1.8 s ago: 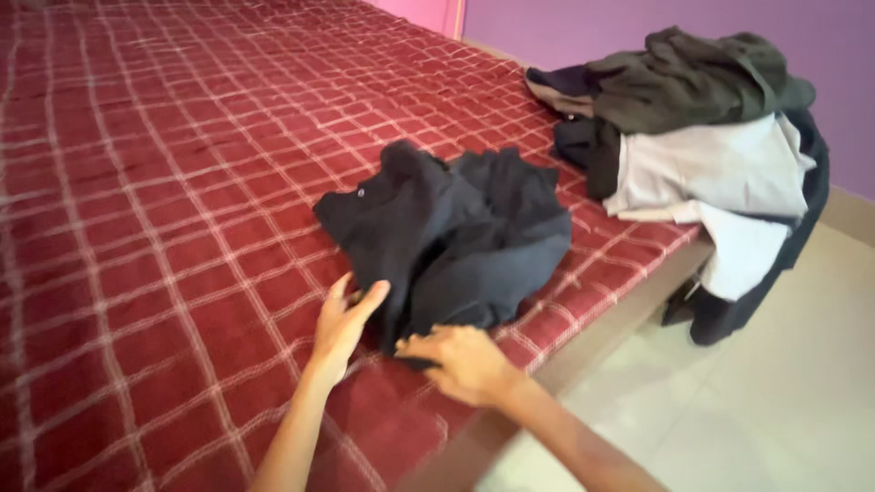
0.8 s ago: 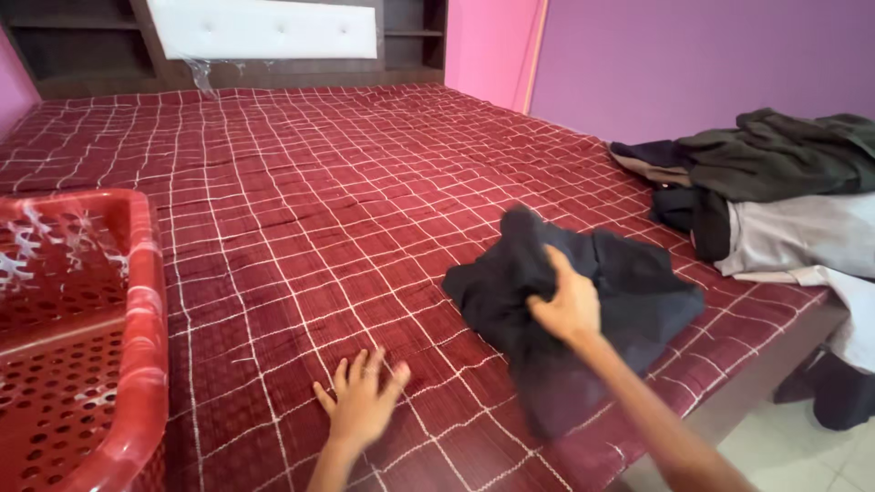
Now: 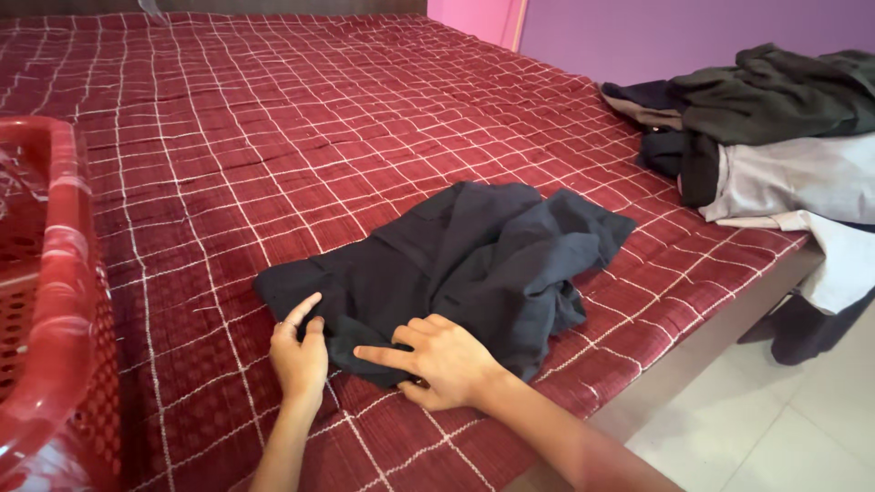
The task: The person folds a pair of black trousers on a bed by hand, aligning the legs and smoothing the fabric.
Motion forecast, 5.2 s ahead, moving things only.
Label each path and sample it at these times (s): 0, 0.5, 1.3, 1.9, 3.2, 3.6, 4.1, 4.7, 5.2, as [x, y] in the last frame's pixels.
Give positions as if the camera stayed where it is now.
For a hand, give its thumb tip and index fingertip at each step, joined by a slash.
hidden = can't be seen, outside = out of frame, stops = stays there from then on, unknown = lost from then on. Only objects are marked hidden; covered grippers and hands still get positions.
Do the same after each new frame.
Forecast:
black trousers: [451, 276] [446, 277] [492, 259] [460, 195] [455, 215] [449, 263] [462, 276] [476, 274] [488, 277]
left hand: [320, 320]/[316, 296] [330, 314]/[305, 302] [366, 237]/[330, 224] [302, 189]/[268, 152] [386, 291]/[331, 272] [394, 370]/[342, 341] [405, 419]/[347, 383] [418, 390]/[346, 385] [389, 395]/[331, 394]
right hand: [407, 388]/[356, 352] [402, 393]/[352, 353] [584, 291]/[560, 206] [576, 113]/[570, 103] [572, 212]/[565, 195] [598, 264]/[598, 239] [602, 276]/[607, 244] [592, 274]/[596, 237] [611, 266]/[608, 238]

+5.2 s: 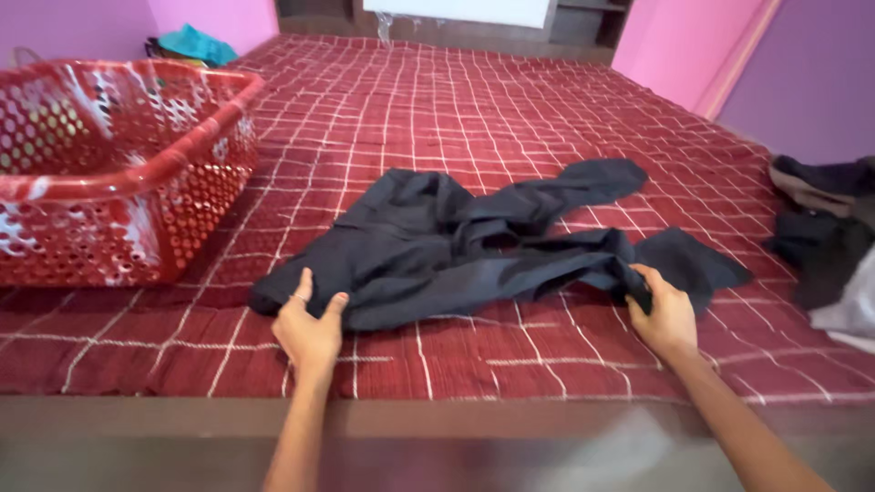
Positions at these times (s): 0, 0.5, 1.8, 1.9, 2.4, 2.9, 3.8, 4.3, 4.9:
black trousers: [472, 246] [452, 280] [451, 283] [449, 285] [440, 283] [434, 280] [435, 258] [432, 259] [430, 267]
left hand: [344, 293]/[304, 269] [247, 309]/[154, 295] [385, 330]/[373, 298] [380, 331]/[372, 303] [375, 337]/[375, 314] [381, 224]/[352, 190] [326, 209]/[308, 195] [330, 200]/[309, 185] [347, 218]/[315, 199]
right hand: [628, 301]/[633, 269] [703, 364]/[696, 347] [719, 322]/[706, 301] [656, 321]/[645, 293] [609, 309]/[613, 283] [598, 229]/[612, 206] [661, 201]/[682, 206] [626, 202]/[641, 191] [645, 241]/[660, 223]

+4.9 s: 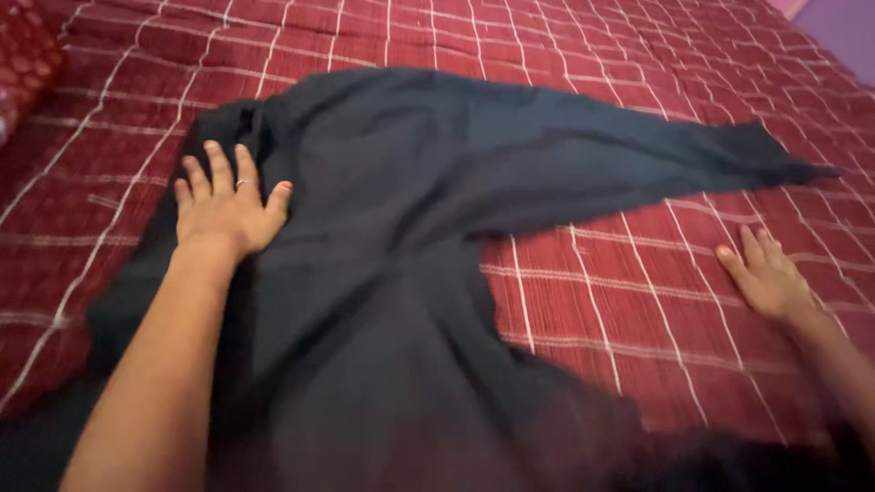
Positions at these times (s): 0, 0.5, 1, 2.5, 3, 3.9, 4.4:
black trousers: [417, 267] [439, 282] [459, 342] [447, 333] [445, 327] [435, 342] [452, 339]
left hand: [290, 185]/[239, 142] [341, 360]/[306, 300] [385, 484]/[332, 376] outside/[185, 433] [172, 424]/[157, 358] [191, 446]/[31, 369] [145, 457]/[85, 386]
right hand: [725, 257]/[749, 228] [703, 362]/[724, 321] [755, 457]/[746, 435] [797, 432]/[815, 421] [815, 422]/[822, 409] [422, 426]/[414, 353] [523, 421]/[532, 352]

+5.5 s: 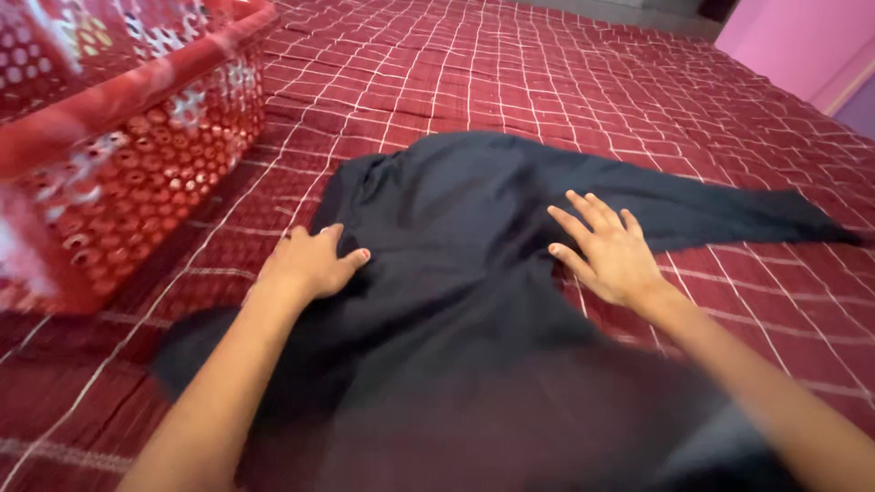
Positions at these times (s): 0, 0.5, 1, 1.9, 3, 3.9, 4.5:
black trousers: [499, 287] [481, 255] [494, 237] [495, 266] [530, 311] [523, 307] [518, 317]
left hand: [368, 254]/[335, 222] [370, 196]/[330, 175] [389, 176]/[390, 195] [359, 248]/[315, 218] [416, 429]/[392, 353] [424, 455]/[389, 341] outside/[404, 354]
right hand: [555, 251]/[556, 207] [503, 209]/[515, 180] [505, 227]/[513, 188] [502, 229]/[514, 199] [704, 444]/[713, 412] [843, 473]/outside outside/[663, 481]

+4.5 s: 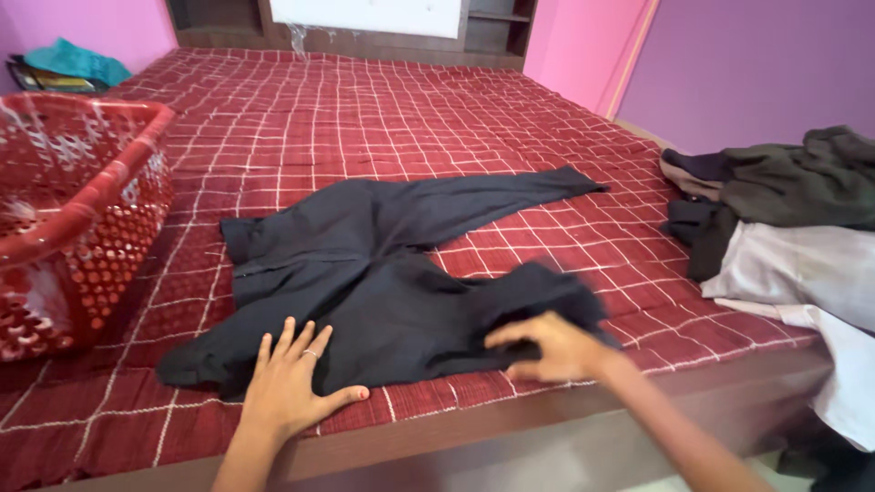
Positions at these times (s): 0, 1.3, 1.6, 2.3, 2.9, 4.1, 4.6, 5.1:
left hand: [367, 397]/[324, 324] [404, 256]/[373, 227] [398, 253]/[380, 236] [361, 240]/[369, 243] [381, 248]/[378, 245] [418, 305]/[366, 265] [358, 252]/[340, 242] [401, 308]/[373, 273]
right hand: [514, 366]/[493, 339] [461, 270]/[457, 217] [477, 261]/[473, 217] [478, 258]/[478, 219] [476, 259]/[471, 226] [468, 258]/[464, 243] [429, 311]/[411, 242] [616, 242]/[637, 200]

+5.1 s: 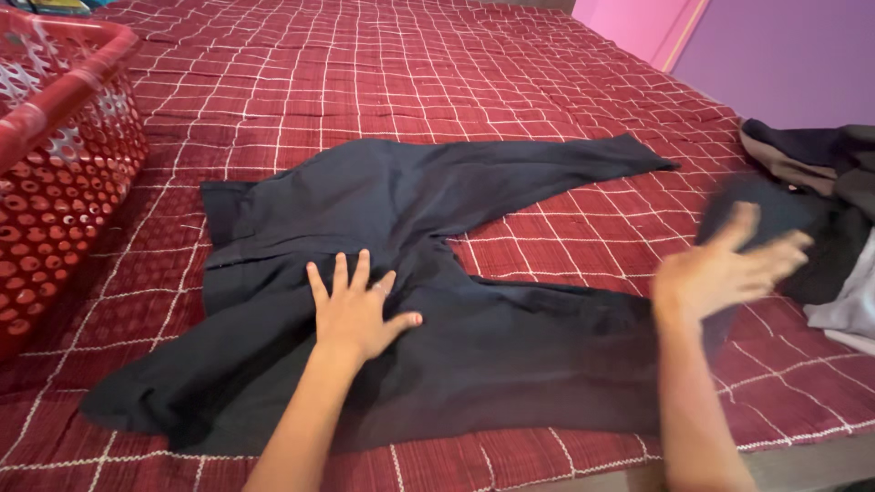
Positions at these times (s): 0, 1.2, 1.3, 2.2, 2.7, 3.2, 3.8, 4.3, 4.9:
black trousers: [417, 280] [412, 274] [409, 280] [377, 304] [366, 300] [378, 290] [387, 311] [375, 313] [429, 302]
left hand: [422, 316]/[389, 267] [350, 418]/[324, 335] [290, 446]/[289, 346] outside/[34, 387] [374, 358]/[347, 302] [404, 349]/[365, 293] [405, 353]/[364, 295] [398, 357]/[358, 297] [320, 370]/[282, 323]
right hand: [708, 256]/[754, 205] [489, 387]/[493, 319] [509, 417]/[500, 340] [625, 438]/[580, 406] [718, 379]/[673, 344] [760, 290]/[726, 250] [863, 385]/[819, 344] [613, 353]/[621, 336] [764, 297]/[773, 286]

